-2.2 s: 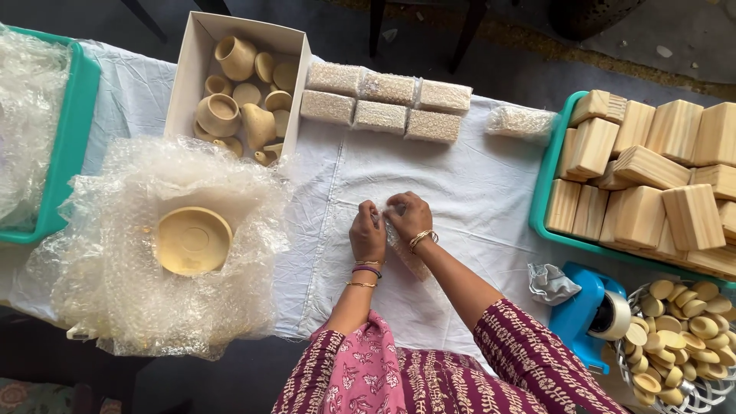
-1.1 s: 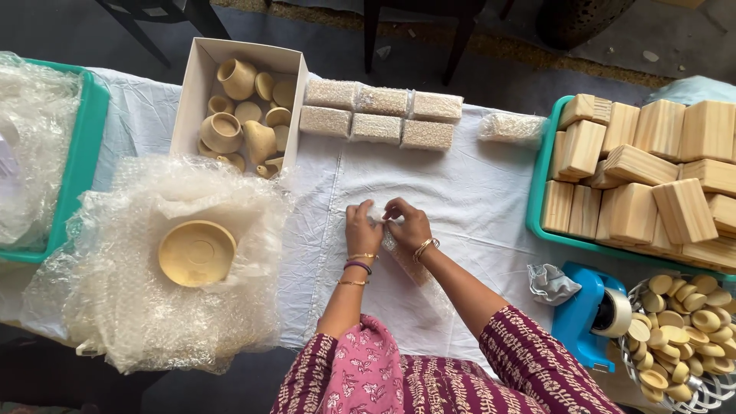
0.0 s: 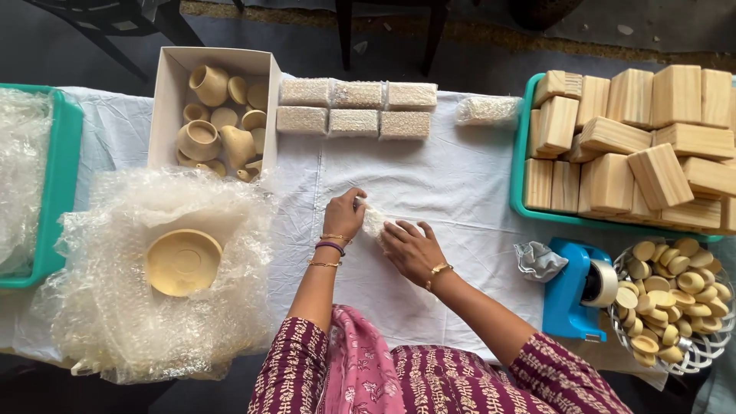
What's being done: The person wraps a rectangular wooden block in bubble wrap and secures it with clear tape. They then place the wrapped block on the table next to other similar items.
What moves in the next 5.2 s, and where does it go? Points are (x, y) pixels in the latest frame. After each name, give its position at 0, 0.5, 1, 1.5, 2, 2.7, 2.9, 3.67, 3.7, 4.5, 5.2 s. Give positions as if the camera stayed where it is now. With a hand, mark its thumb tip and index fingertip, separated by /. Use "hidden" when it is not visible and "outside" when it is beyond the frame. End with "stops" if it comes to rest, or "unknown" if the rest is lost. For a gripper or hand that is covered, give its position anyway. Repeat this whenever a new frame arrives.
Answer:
bubble-wrapped wooden block: (389, 237) (390, 239) (388, 242) (387, 240) (383, 247) (392, 252) (391, 252) (395, 257) (395, 258) (387, 245) (396, 265)
left hand: (364, 205)/(364, 196) (362, 199)/(363, 194) (363, 194)/(363, 190) (364, 192)/(362, 187) (370, 202)/(371, 192) (380, 248)/(388, 237) (378, 239)/(378, 237) (387, 227)/(389, 225) (388, 235)/(392, 232) (398, 267)/(397, 254) (381, 237)/(393, 222)
right hand: (389, 255)/(383, 233) (382, 256)/(385, 210) (364, 216)/(381, 211) (366, 211)/(374, 212) (369, 218)/(383, 205) (386, 237)/(392, 214) (381, 237)/(391, 216) (386, 236)/(384, 218) (388, 235)/(386, 216) (381, 241)/(391, 220) (402, 262)/(404, 256)

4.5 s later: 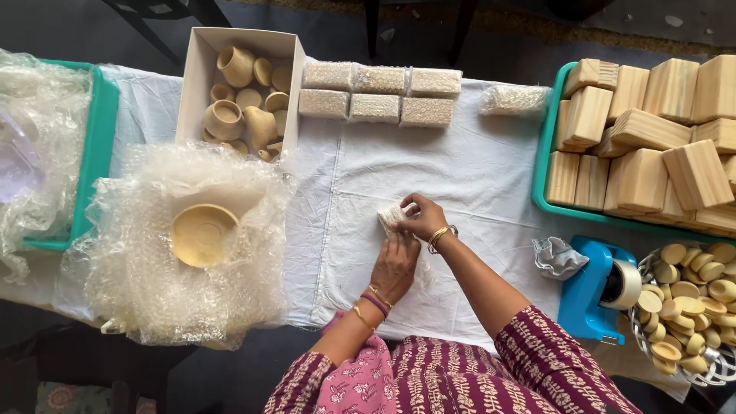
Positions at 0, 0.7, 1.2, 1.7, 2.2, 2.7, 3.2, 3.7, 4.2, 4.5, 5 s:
bubble-wrapped wooden block: (399, 230) (407, 250) (384, 234) (386, 228) (387, 237) (387, 233) (387, 237) (396, 230) (381, 237) (376, 236) (376, 232)
left hand: (408, 252)/(408, 239) (393, 222)/(407, 207) (392, 250)/(382, 260) (390, 245)/(384, 254) (391, 246)/(385, 240) (389, 243)/(379, 243) (395, 263)/(389, 244) (402, 261)/(396, 239) (391, 248)/(370, 224) (392, 250)/(356, 215) (394, 250)/(357, 215)
right hand: (394, 227)/(404, 207) (413, 246)/(415, 241) (406, 269)/(405, 256) (397, 247)/(390, 239) (512, 274)/(512, 263) (606, 333)/(616, 327) (622, 335)/(616, 335) (584, 348)/(584, 346) (440, 274)/(439, 268) (389, 241)/(398, 237) (378, 236)/(370, 216)

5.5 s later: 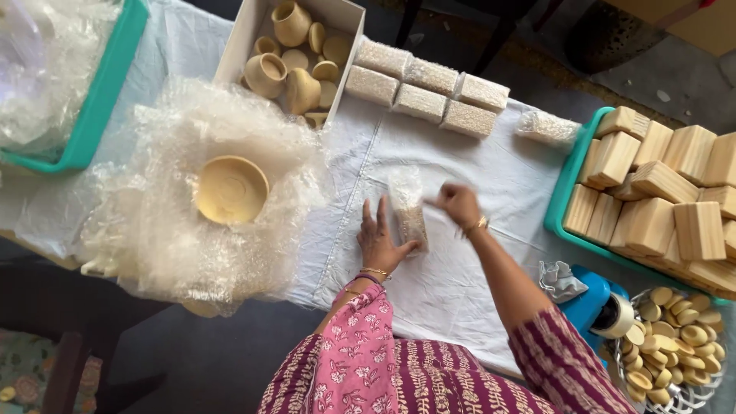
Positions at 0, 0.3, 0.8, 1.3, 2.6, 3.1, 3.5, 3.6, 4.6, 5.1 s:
bubble-wrapped wooden block: (409, 227) (411, 226) (413, 237) (416, 233) (418, 240) (415, 239) (418, 230) (418, 225) (406, 220) (417, 230)
left hand: (418, 244)/(381, 194) (409, 228)/(381, 202) (404, 208)/(398, 209) (411, 196)/(415, 165) (423, 219)/(421, 219) (418, 202)/(416, 204) (414, 198)/(418, 198) (414, 198)/(421, 196) (403, 189)/(410, 191) (418, 228)/(426, 215)
right hand: (425, 200)/(446, 204) (414, 222)/(428, 207) (419, 213)/(420, 215) (418, 207)/(424, 220) (427, 213)/(419, 215) (422, 219)/(430, 211) (423, 223)/(429, 209) (411, 232)/(424, 208) (400, 229)/(417, 203) (418, 212)/(426, 210)

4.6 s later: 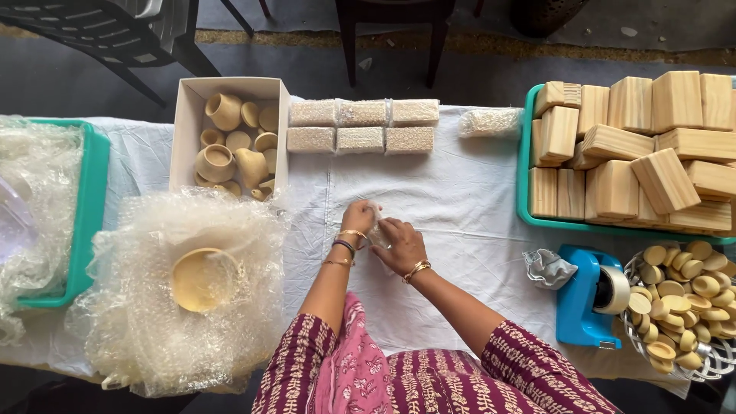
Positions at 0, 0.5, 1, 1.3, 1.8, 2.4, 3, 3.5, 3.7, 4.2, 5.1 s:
bubble-wrapped wooden block: (381, 238) (387, 247) (389, 246) (389, 247) (389, 250) (389, 251) (390, 250) (388, 248) (384, 244) (390, 253) (384, 245)
left hand: (373, 209)/(380, 208) (385, 246)/(389, 231) (396, 267)/(390, 246) (377, 261)/(373, 249) (377, 230)/(376, 240) (371, 230)/(361, 216) (369, 226)/(369, 219) (371, 220)/(363, 215) (370, 219)/(363, 216) (376, 242)/(378, 240) (362, 236)/(365, 226)
right hand: (373, 250)/(381, 221) (385, 229)/(392, 225) (398, 269)/(386, 241) (394, 269)/(387, 246) (392, 271)/(387, 252) (386, 245)/(381, 206) (376, 216)/(381, 217) (376, 233)/(378, 212) (377, 272)/(373, 236) (396, 275)/(384, 237) (388, 271)/(379, 246)

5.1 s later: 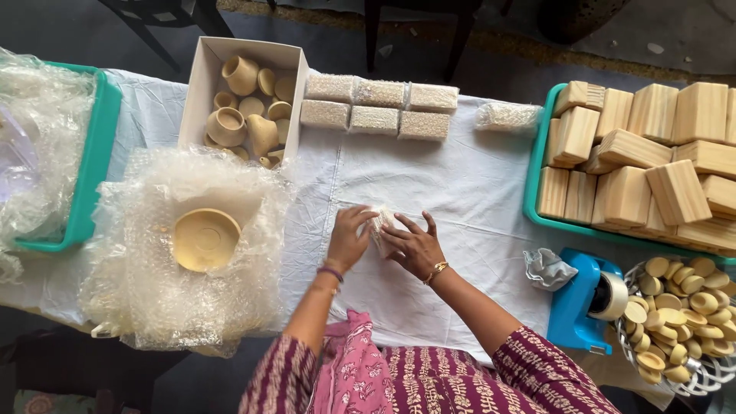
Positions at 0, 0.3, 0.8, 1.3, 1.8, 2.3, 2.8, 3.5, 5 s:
left hand: (366, 221)/(370, 211) (365, 240)/(380, 222) (382, 243)/(384, 232) (385, 256)/(388, 232) (377, 253)/(384, 228) (365, 250)/(378, 226) (367, 249)/(378, 224) (377, 258)/(379, 232) (382, 252)/(383, 229)
right hand: (387, 259)/(381, 233) (402, 254)/(388, 237) (411, 246)/(389, 243) (445, 268)/(447, 253) (599, 333)/(604, 331) (588, 348)/(587, 351) (566, 346)/(566, 344) (381, 229)/(385, 221) (405, 256)/(404, 231)

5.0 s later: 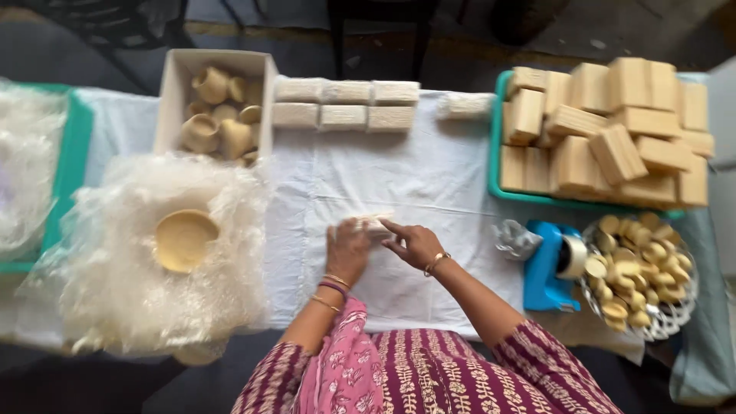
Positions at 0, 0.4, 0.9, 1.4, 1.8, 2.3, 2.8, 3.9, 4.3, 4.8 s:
bubble-wrapped wooden block: (368, 229) (368, 229) (389, 234) (384, 224) (387, 223) (401, 221) (432, 225) (398, 222) (394, 232) (381, 225)
left hand: (365, 246)/(363, 223) (364, 232)/(355, 212) (392, 235)/(391, 234) (390, 223)/(388, 221) (391, 221)/(390, 219) (402, 218)/(400, 216) (421, 222)/(420, 216) (391, 231)/(399, 217) (385, 250)/(384, 219) (389, 244)/(378, 205)
right hand: (387, 246)/(383, 222) (571, 292)/(577, 287) (573, 302)/(572, 302) (572, 309)/(571, 308) (577, 316)/(586, 317) (530, 311)/(525, 309) (439, 243)/(448, 226) (450, 238)/(451, 237) (414, 251)/(409, 211) (382, 236)/(383, 207)

